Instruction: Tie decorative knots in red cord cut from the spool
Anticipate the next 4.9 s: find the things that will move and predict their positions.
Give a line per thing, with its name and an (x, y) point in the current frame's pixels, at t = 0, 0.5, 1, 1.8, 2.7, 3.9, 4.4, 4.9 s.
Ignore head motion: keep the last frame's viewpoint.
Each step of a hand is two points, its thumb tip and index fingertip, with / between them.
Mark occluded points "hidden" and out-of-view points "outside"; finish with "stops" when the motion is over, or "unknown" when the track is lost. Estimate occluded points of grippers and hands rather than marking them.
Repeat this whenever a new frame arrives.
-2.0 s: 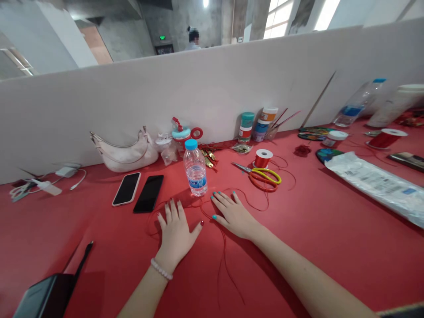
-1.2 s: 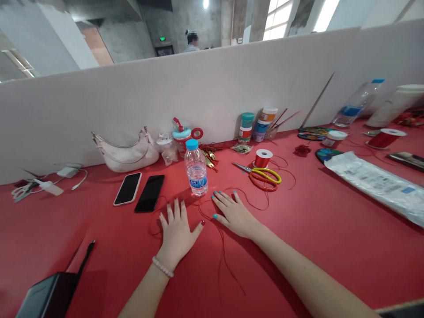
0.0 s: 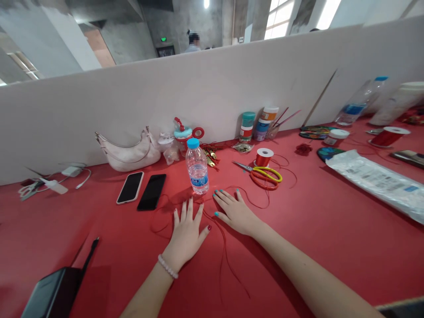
left hand: (206, 225)/(202, 204) (206, 223)/(198, 201) (203, 222)/(194, 201) (207, 224)/(204, 204) (208, 226)/(202, 202) (200, 217)/(194, 197) (201, 218)/(193, 199) (201, 221)/(198, 202)

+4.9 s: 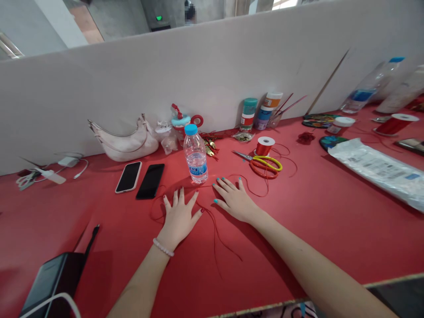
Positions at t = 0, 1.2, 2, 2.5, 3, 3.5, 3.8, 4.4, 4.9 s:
left hand: (200, 209)/(197, 191) (209, 214)/(207, 197) (208, 214)/(207, 199) (208, 215)/(207, 199) (207, 215)/(207, 198) (207, 213)/(208, 200) (208, 214)/(208, 201) (207, 211)/(206, 192) (208, 211)/(206, 194)

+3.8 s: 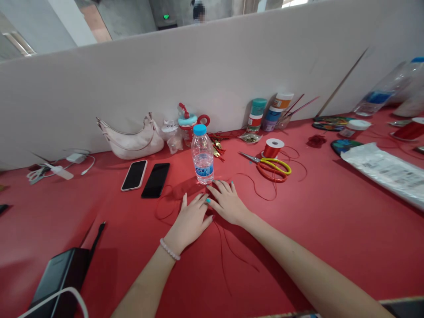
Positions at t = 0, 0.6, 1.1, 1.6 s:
left hand: (213, 216)/(214, 202) (212, 212)/(211, 194) stops
right hand: (208, 199)/(207, 187) (210, 198)/(210, 186) (210, 196)/(213, 183) (211, 195)/(215, 182)

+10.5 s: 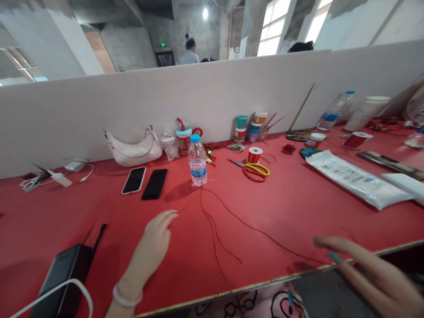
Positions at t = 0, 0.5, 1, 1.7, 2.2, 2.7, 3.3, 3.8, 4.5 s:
left hand: (167, 228)/(178, 214) (231, 283)/(230, 242) (218, 271)/(218, 239) (167, 265)/(170, 265) (214, 260)/(219, 258) (204, 257)/(209, 246) (209, 270)/(220, 252) unknown
right hand: (331, 257)/(317, 242) (251, 302)/(234, 269) (266, 295)/(249, 264) (271, 238)/(265, 227) (258, 235)/(249, 223) (258, 250)/(262, 261) (235, 297)/(221, 274) (240, 275)/(236, 288) (269, 200)/(266, 201)

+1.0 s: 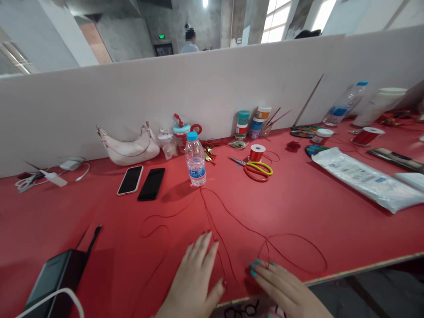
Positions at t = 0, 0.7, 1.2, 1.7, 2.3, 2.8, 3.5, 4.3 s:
left hand: (217, 278)/(217, 243) (162, 272)/(167, 271) (211, 274)/(217, 268) (200, 269)/(207, 255) (206, 284)/(219, 262) unknown
right hand: (269, 307)/(250, 273) (274, 242)/(267, 231) (260, 242)/(250, 228) (261, 263)/(265, 274) (235, 314)/(219, 285) (240, 289)/(236, 302) (273, 203)/(269, 204) (256, 208)/(244, 199)

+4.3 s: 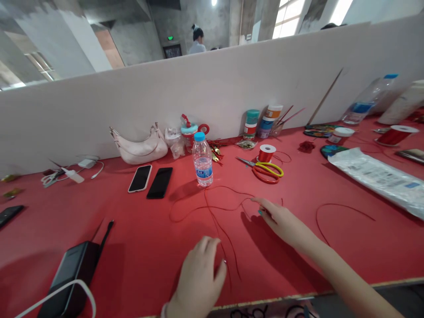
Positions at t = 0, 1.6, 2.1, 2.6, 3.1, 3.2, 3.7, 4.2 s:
red cord strands: (212, 208) (220, 208) (220, 205) (218, 206) (214, 207) (213, 207) (209, 206) (207, 208)
left hand: (217, 260)/(219, 241) (220, 244)/(222, 243) (266, 238)/(265, 216) (204, 252)/(205, 248) (197, 249)/(207, 249) (199, 244)/(208, 245) (207, 243)/(214, 243) (197, 212)/(202, 215)
right hand: (265, 211)/(252, 200) (341, 171)/(343, 172) (336, 118)/(330, 114) (271, 173)/(267, 178) (229, 221)/(228, 219) (224, 221)/(224, 219) (216, 214)/(216, 213) (213, 210)/(214, 210)

